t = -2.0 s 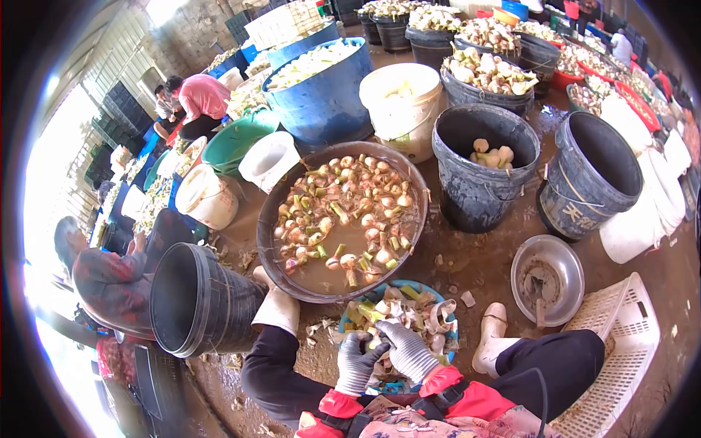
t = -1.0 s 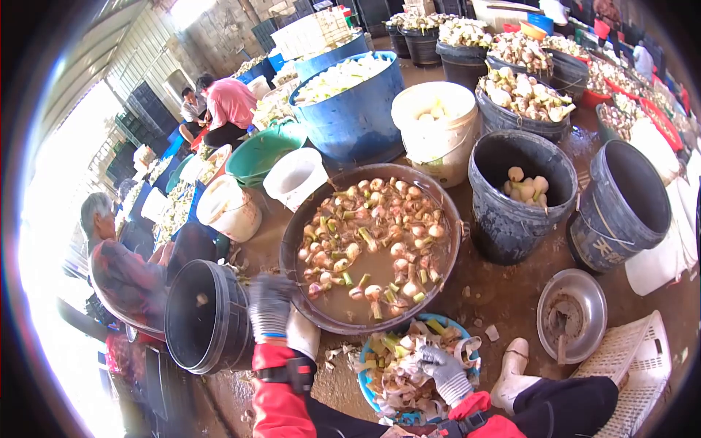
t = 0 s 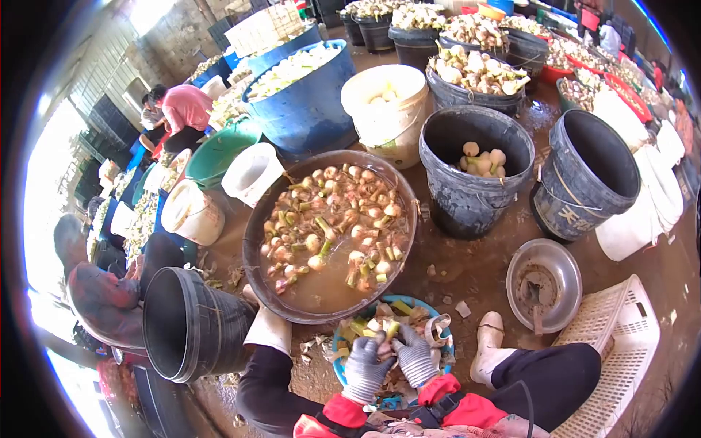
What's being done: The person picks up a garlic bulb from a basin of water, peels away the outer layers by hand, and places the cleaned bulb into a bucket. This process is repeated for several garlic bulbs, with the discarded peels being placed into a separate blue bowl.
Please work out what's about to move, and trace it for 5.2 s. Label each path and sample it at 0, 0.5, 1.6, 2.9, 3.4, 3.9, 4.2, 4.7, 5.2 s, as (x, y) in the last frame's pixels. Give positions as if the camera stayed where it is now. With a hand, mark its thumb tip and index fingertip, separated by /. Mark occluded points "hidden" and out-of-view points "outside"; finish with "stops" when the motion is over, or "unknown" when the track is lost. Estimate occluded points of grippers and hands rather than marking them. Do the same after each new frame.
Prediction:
small garlic bulb: (384, 345) (389, 354) (382, 346) (230, 327) hidden hidden hidden hidden hidden
garlic bulb with green stem: (364, 283) (364, 283) (364, 283) (364, 283) (364, 283) (347, 290) (360, 334) (386, 365) (375, 363)
left hand: (394, 359)/(380, 335) (398, 365)/(384, 344) (387, 357)/(381, 346) (218, 332)/(226, 328) (292, 278)/(286, 274) (342, 297)/(339, 292) (368, 350)/(360, 318) (403, 377)/(379, 346) (350, 357)/(381, 352)
right hand: (391, 342)/(391, 325) (396, 348)/(391, 335) (395, 348)/(391, 342) (401, 352)/(397, 338) (390, 340)/(391, 336) (395, 326)/(394, 324) (387, 336)/(389, 321) (399, 352)/(392, 334) (388, 359)/(383, 348)

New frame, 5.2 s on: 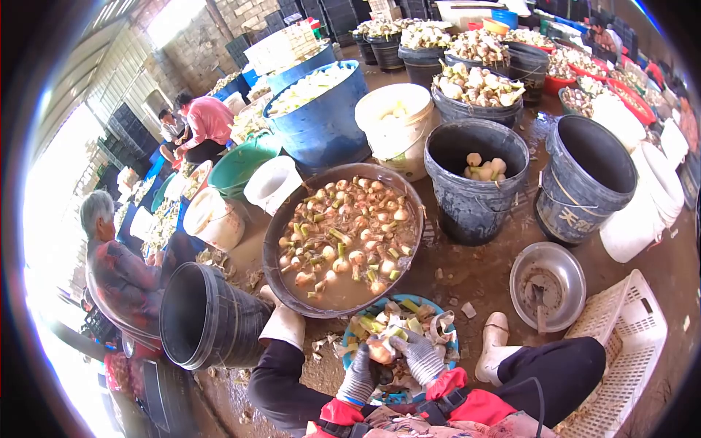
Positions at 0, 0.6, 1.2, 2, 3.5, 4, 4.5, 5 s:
garlic bulb with green stem: (380, 350) (375, 339) (381, 347) (336, 362) (374, 357) (370, 349) (374, 351) (380, 355)
left hand: (356, 344)/(386, 342) (368, 330)/(384, 326) (357, 339)/(369, 331) (311, 349)/(335, 345) (355, 350)/(366, 337) (378, 359)/(360, 334) (374, 355)/(358, 326) (383, 366)/(371, 337)
right hand: (391, 344)/(387, 335) (399, 336)/(396, 330) (400, 334)/(396, 327) (410, 334)/(413, 320) (388, 345)/(385, 331) stops

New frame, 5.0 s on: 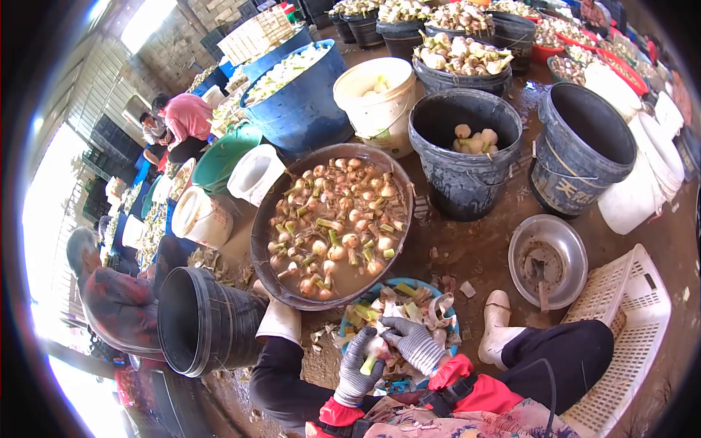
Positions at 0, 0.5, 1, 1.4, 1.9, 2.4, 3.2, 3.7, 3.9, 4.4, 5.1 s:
garlic bulb with green stem: (377, 348) (357, 344) (365, 341) (353, 200) hidden hidden hidden hidden hidden hidden hidden
garlic bulb with green stem: (375, 266) (375, 266) (375, 266) (375, 266) (375, 266) (373, 256) (388, 335) (353, 330) (359, 335) (378, 338) (378, 343)
left hand: (381, 360)/(365, 331) (337, 343)/(351, 330) (343, 332)/(363, 328) (324, 188)/(351, 186) (376, 252)/(368, 258) (385, 262)/(378, 251) (402, 343)/(377, 321) (338, 333)/(347, 326) (359, 339)/(352, 324) (376, 347)/(368, 328) (367, 332)/(367, 326)
right hand: (384, 335)/(382, 321) (388, 334)/(384, 316) (381, 352)/(377, 352) (428, 300)/(423, 296) (407, 307)/(403, 303) (407, 300)/(401, 304) (400, 319)/(391, 306) (385, 355)/(371, 350) (385, 333)/(387, 321) (397, 329)/(388, 314) (383, 342)/(379, 330)

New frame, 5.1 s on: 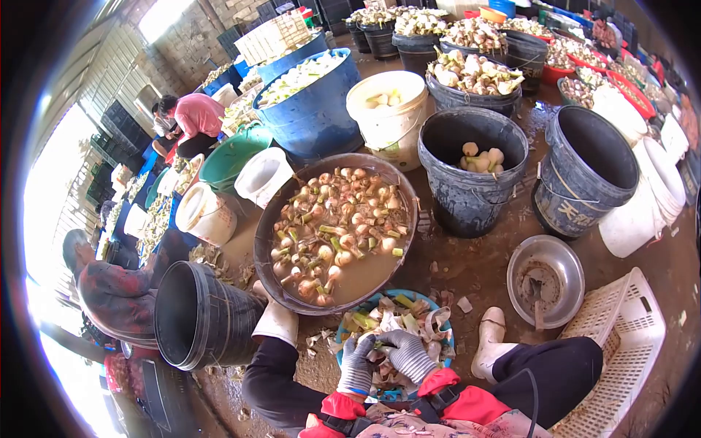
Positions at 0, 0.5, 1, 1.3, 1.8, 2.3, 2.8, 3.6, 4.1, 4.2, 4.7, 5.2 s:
garlic bulb with green stem: (375, 350) (366, 353) (377, 360) (384, 363) (372, 354) (380, 358) (378, 358) (382, 338) (375, 116) (370, 65) hidden hidden
blue bowl of garlic peels: (394, 343) (394, 343) (394, 343) (394, 343) (394, 343) (394, 343) (394, 343) (394, 343) (394, 343) (394, 343) (395, 344) (415, 341)
left hand: (365, 339)/(365, 333) (333, 347)/(363, 338) (357, 352)/(364, 342) (382, 378)/(376, 342) (350, 348)/(362, 341) (375, 346)/(371, 345) (374, 370)/(373, 342) (369, 347)/(372, 342) (367, 140)/(374, 141) (359, 106)/(367, 108) (341, 346)/(336, 343) (357, 338)/(357, 338)
right hand: (379, 349)/(376, 338) (399, 335)/(399, 320) (377, 347)/(372, 335) (409, 324)/(407, 317) (378, 350)/(376, 337) (386, 341)/(383, 328) (388, 342)/(380, 333) (410, 323)/(408, 316) (427, 311)/(425, 306) (427, 307)/(424, 301) (466, 320)/(472, 314) (466, 335)/(469, 340)

